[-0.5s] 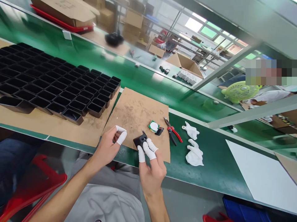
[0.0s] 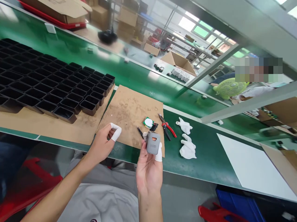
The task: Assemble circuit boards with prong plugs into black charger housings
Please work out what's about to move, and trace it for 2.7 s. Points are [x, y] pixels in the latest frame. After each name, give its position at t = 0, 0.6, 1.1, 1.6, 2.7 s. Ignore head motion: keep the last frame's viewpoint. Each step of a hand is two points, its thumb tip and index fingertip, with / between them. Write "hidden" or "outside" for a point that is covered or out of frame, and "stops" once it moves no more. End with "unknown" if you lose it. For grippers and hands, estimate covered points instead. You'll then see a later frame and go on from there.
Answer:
black charger housing: [153, 143] [148, 138] [145, 136] [134, 135] [161, 97]
left hand: [121, 129]/[120, 134] [121, 131]/[121, 134] [122, 131]/[121, 133] [125, 145]/[130, 132] [161, 105]/[161, 92]
right hand: [158, 144]/[152, 137] [154, 138]/[152, 132] [149, 136]/[156, 131] [132, 142]/[132, 139] [177, 101]/[176, 101]

